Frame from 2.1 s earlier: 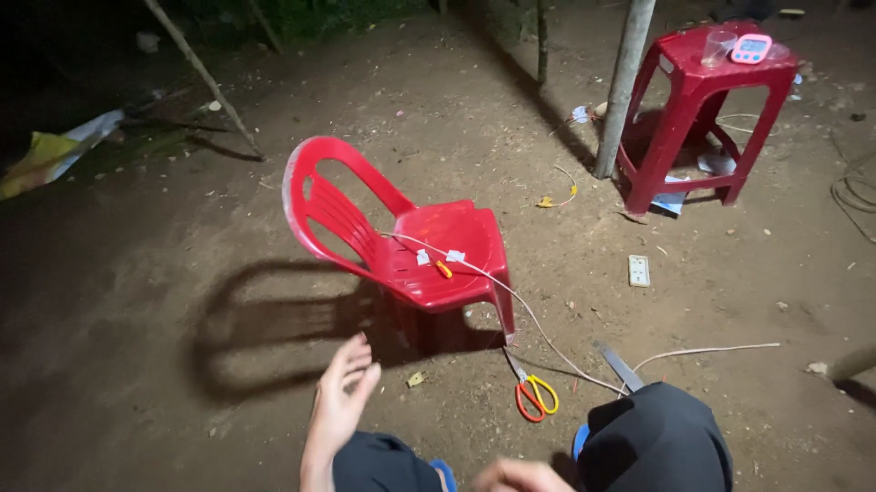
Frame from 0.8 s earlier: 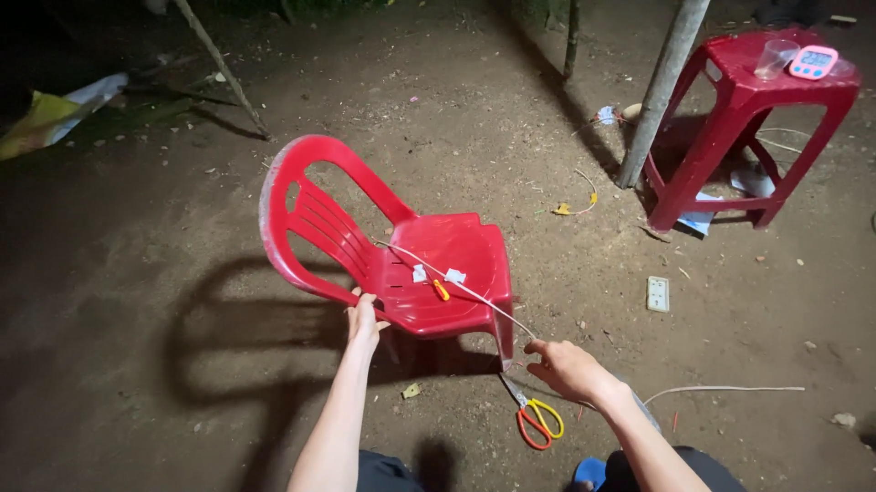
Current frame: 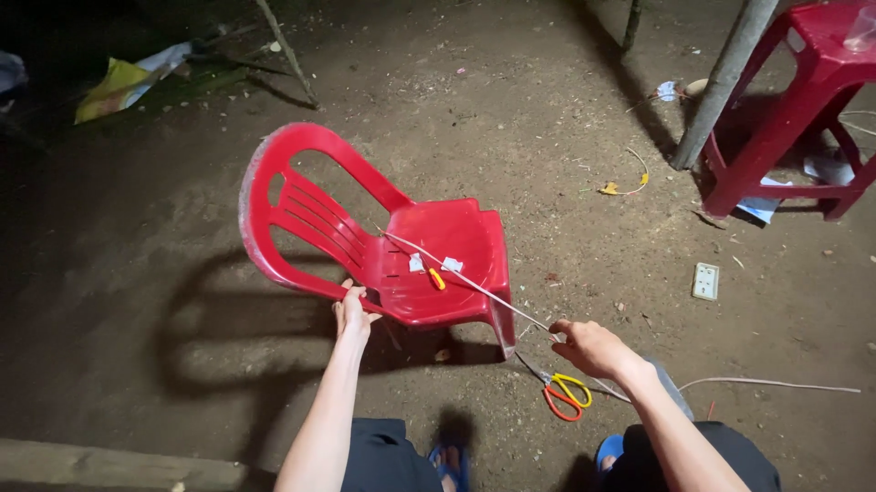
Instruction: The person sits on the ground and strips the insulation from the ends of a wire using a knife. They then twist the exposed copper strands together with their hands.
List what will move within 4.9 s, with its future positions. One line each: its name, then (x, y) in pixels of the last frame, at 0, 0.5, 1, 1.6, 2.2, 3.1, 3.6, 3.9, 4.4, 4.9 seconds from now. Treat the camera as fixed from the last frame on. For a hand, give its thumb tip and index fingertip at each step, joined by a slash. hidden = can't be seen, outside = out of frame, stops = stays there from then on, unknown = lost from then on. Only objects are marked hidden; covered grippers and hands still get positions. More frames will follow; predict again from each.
red plastic chair with backrest: (381, 249) (353, 264) (351, 273) stops
long pale electrical cable: (575, 350) (551, 348) (531, 338) (519, 370) (574, 363) (556, 396) (540, 406) (543, 411) (557, 413) (571, 404)
white plug body: (452, 264) (452, 264) (452, 264) (452, 264) (452, 264) (452, 264) (452, 264) (452, 264) (452, 264) (435, 281)
left hand: (360, 284)/(348, 277) (347, 296)/(332, 291) (373, 331)/(384, 345) (438, 263)/(445, 262) (570, 389)/(580, 394) (526, 303)/(539, 293) (525, 318)/(532, 303) (516, 319)/(514, 288) (519, 322)/(512, 292) (444, 262)/(439, 253)
right hand: (556, 347)/(554, 336) (531, 367)/(526, 343) (505, 349)/(510, 328) (519, 394)/(506, 374) (608, 288)/(605, 252) (544, 339)/(529, 329) (538, 336)/(528, 332) (537, 335)/(525, 333) (535, 334)/(525, 334) (558, 318)/(552, 315)

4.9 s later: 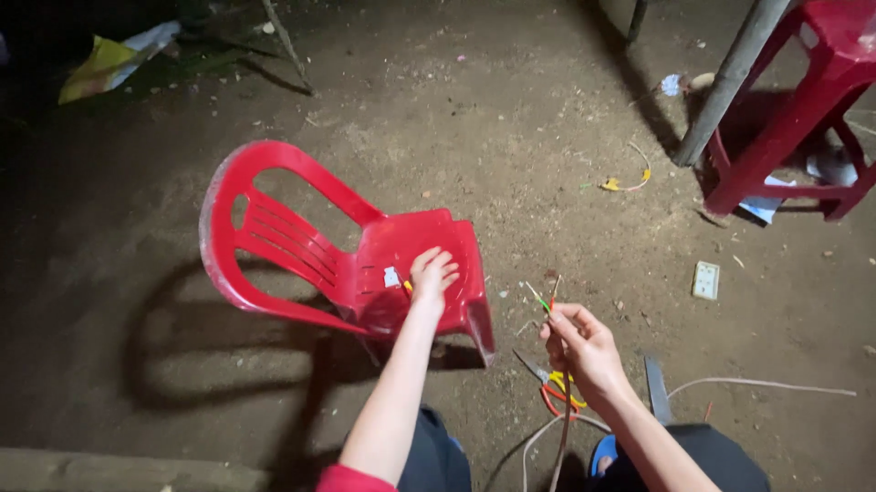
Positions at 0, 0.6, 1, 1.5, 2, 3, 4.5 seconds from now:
red plastic chair with backrest: (346, 264) (346, 264) (346, 264) (346, 264) (346, 264) (346, 264) (307, 291)
long pale electrical cable: (568, 403) (581, 397) (584, 399) (574, 407) (573, 422) (570, 420) (578, 407)
white plug body: (427, 282) (424, 285) (416, 292) (482, 260) (516, 301) (519, 305) (548, 297)
left hand: (444, 257)/(438, 248) (421, 281)/(414, 277) (415, 293)/(406, 277) (476, 266)/(471, 242) (504, 317)/(505, 283) (505, 320)/(506, 279) (208, 310)/(191, 301)
right hand: (558, 317)/(551, 314) (572, 317)/(563, 314) (588, 309)/(580, 302) (563, 313)/(554, 305) (541, 321)/(537, 302) (534, 326)/(528, 312) (562, 316)/(555, 308)

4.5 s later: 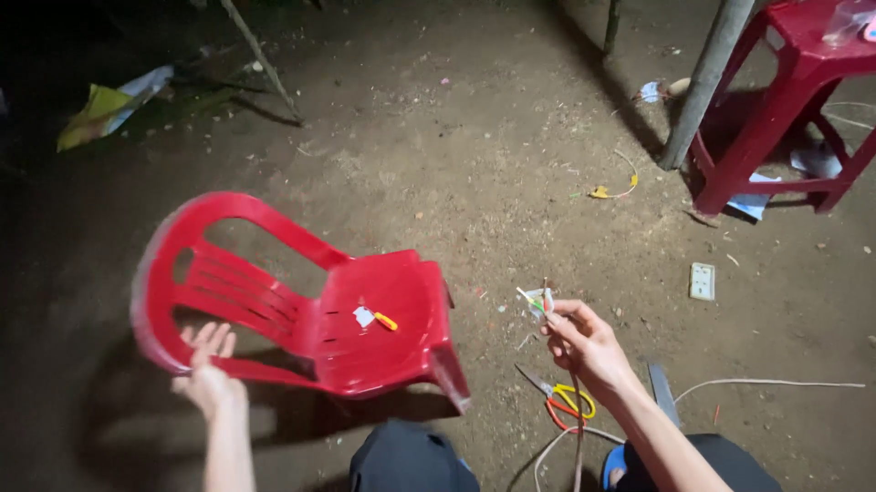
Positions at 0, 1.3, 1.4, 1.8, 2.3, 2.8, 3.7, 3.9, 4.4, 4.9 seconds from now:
red plastic chair with backrest: (304, 314) (209, 382) (212, 380) (230, 368) stops
long pale electrical cable: (580, 410) (565, 418) (569, 419) (569, 417) (580, 426) (575, 427) (563, 425) (576, 428) (578, 431) (592, 436)
white plug body: (538, 302) (521, 307) (523, 306) (533, 301) (536, 306) (526, 309) (525, 315) stops
left hand: (205, 342)/(188, 335) (116, 449)/(100, 455) unknown
right hand: (556, 320)/(549, 312) (535, 322)/(534, 312) (535, 320)/(534, 311) (548, 314)/(546, 305) (549, 319)/(544, 309) (542, 323)/(540, 311) (535, 329)/(534, 315) (536, 328)/(540, 308) (541, 328)/(539, 313) (547, 325)/(544, 316)

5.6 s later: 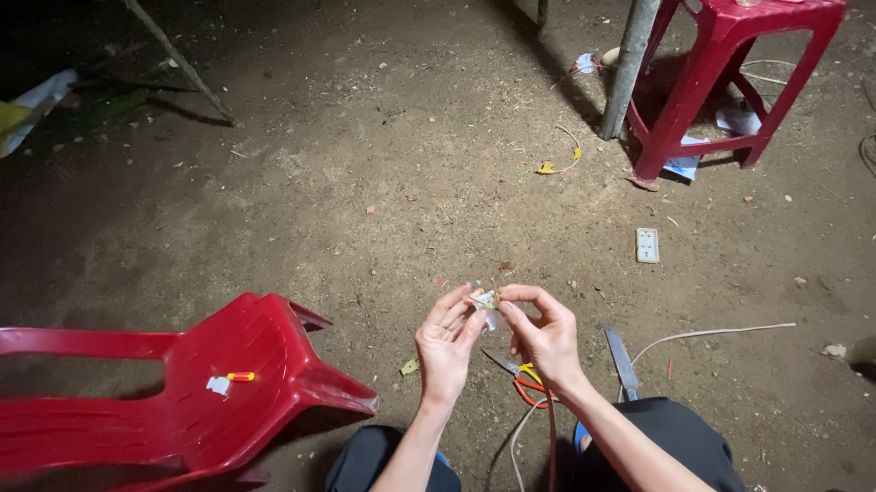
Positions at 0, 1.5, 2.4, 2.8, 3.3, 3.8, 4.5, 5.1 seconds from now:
long pale electrical cable: (552, 417) (536, 417) (496, 415) (483, 417) (487, 421) (484, 422) (479, 420) (490, 422)
white plug body: (486, 305) (490, 303) (484, 306) (481, 310) (487, 323) (490, 325) (488, 321) (492, 328)
left hand: (487, 315)/(471, 285) (488, 320)/(456, 279) (485, 324)/(453, 284) (481, 323)/(453, 285) (484, 331)/(449, 286) (489, 333)/(456, 292) (495, 335)/(458, 293) (499, 340)/(471, 301)
right hand: (502, 303)/(503, 298) (496, 318)/(500, 315) (498, 311)/(494, 298) (498, 313)/(495, 303) (501, 316)/(493, 312) stops

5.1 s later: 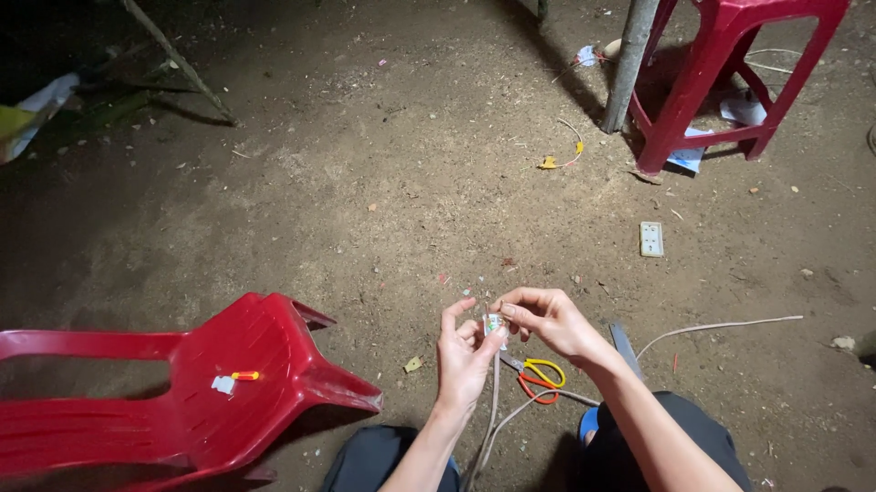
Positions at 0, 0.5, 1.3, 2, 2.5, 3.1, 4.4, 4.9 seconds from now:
left hand: (501, 337)/(473, 298) (500, 332)/(468, 292) (498, 332)/(457, 285) (486, 328)/(457, 279) (484, 325)/(455, 279) (481, 324)/(456, 281) (488, 329)/(459, 280) (486, 331)/(461, 280)

